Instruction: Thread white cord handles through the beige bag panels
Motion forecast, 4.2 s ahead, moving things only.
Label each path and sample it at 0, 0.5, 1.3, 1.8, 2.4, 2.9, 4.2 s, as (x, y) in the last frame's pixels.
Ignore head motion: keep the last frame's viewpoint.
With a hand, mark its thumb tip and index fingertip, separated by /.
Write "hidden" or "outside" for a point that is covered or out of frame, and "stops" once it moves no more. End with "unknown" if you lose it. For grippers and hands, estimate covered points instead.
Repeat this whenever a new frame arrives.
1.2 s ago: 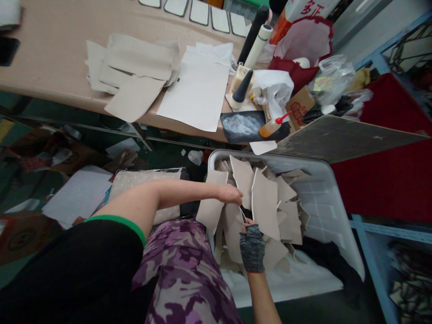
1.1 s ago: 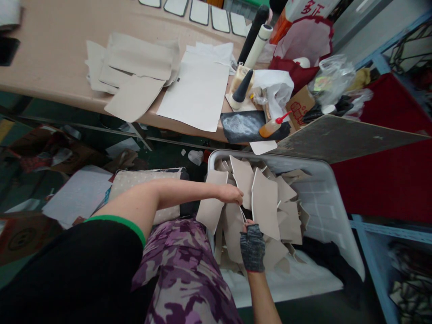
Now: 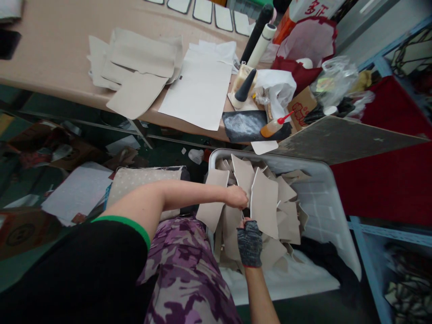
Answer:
beige bag panel with side flaps: (232, 232) (231, 233) (230, 228) (229, 228) (228, 229) (232, 231) (229, 214)
left hand: (239, 209)/(238, 210) (244, 211)/(240, 212) (238, 206)/(236, 210) (237, 207)/(235, 210) (237, 215)/(234, 216) (239, 211)/(237, 214) (239, 224)/(233, 230)
right hand: (243, 223)/(242, 222) (242, 231)/(244, 226) (238, 233)/(242, 229) (239, 221)/(241, 222) (238, 219)/(239, 223) (246, 237)/(244, 236) (241, 226)/(239, 230)

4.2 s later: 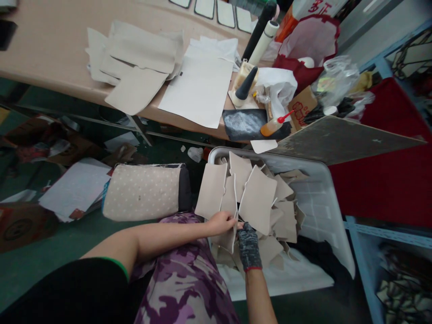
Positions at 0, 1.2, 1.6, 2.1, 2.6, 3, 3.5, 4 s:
beige bag panel with side flaps: (227, 212) (230, 207) (229, 228) (229, 229) (229, 230) (229, 229) (229, 229) (225, 226)
white cord: (236, 219) (240, 220) (241, 221) (240, 222) (243, 224) (243, 230) (241, 226) (237, 214)
left hand: (237, 221)/(231, 227) (242, 221)/(238, 227) (237, 214)/(242, 217) (237, 218)/(237, 220) (238, 223)/(237, 224) (240, 223)/(237, 225) (238, 219)/(234, 221) (233, 207)/(232, 212)
right hand: (239, 223)/(237, 227) (237, 232)/(239, 226) (241, 233)/(242, 228) (241, 229)/(240, 229) (243, 228)/(242, 230) (240, 237)/(241, 242) (240, 234)/(240, 238) (237, 219)/(238, 223)

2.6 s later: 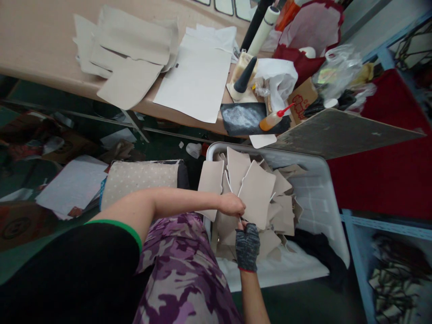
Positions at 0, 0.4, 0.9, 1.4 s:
white cord: (241, 220) (242, 225) (239, 221) (235, 209)
left hand: (236, 218)/(235, 219) (238, 218)/(235, 221) (236, 214)/(232, 216) (231, 203)/(230, 208)
right hand: (241, 224)/(241, 225) (238, 232)/(239, 237) (238, 229)/(238, 233) (235, 214)/(236, 218)

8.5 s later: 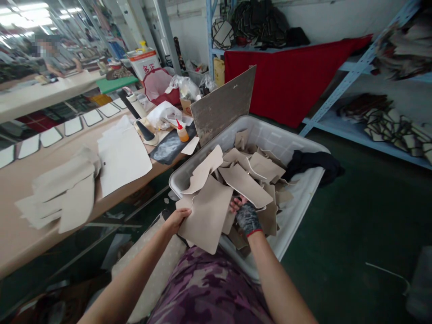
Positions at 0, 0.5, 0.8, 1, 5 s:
beige bag panel with side flaps: (206, 214) (205, 213) (204, 212) (205, 210) (210, 205)
left hand: (195, 211)/(193, 212) (193, 210)/(191, 212) (191, 210)/(190, 212) (192, 209)/(192, 207) (224, 202)/(223, 206)

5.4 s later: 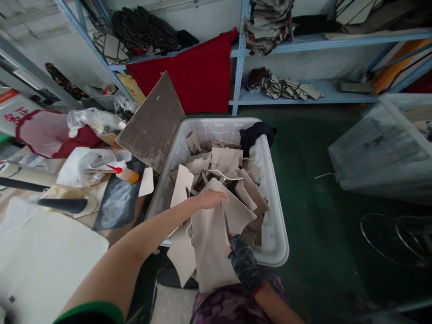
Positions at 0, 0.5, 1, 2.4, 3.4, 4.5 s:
white cord: (225, 221) (227, 222) (227, 223) (230, 229) (230, 233) (228, 235)
left hand: (218, 202)/(227, 203) (219, 204)/(222, 207) (216, 204)/(219, 206) (218, 211)/(220, 216) (218, 216)/(221, 220) (223, 233)/(224, 237)
right hand: (230, 246)/(229, 237) (233, 245)/(231, 240) (234, 244)/(233, 246) (236, 244)/(233, 245) (238, 251)/(239, 246) (229, 243)/(227, 240)

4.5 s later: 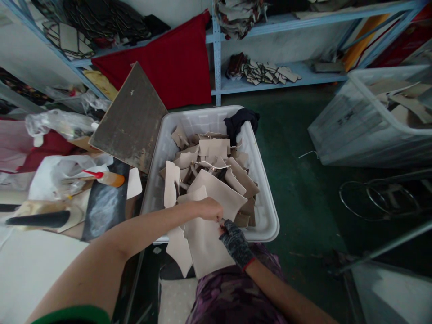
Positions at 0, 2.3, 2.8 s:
white cord: (220, 222) (210, 207) (220, 225)
left hand: (215, 221)/(217, 224) (203, 199)/(205, 200) (212, 217)/(210, 220)

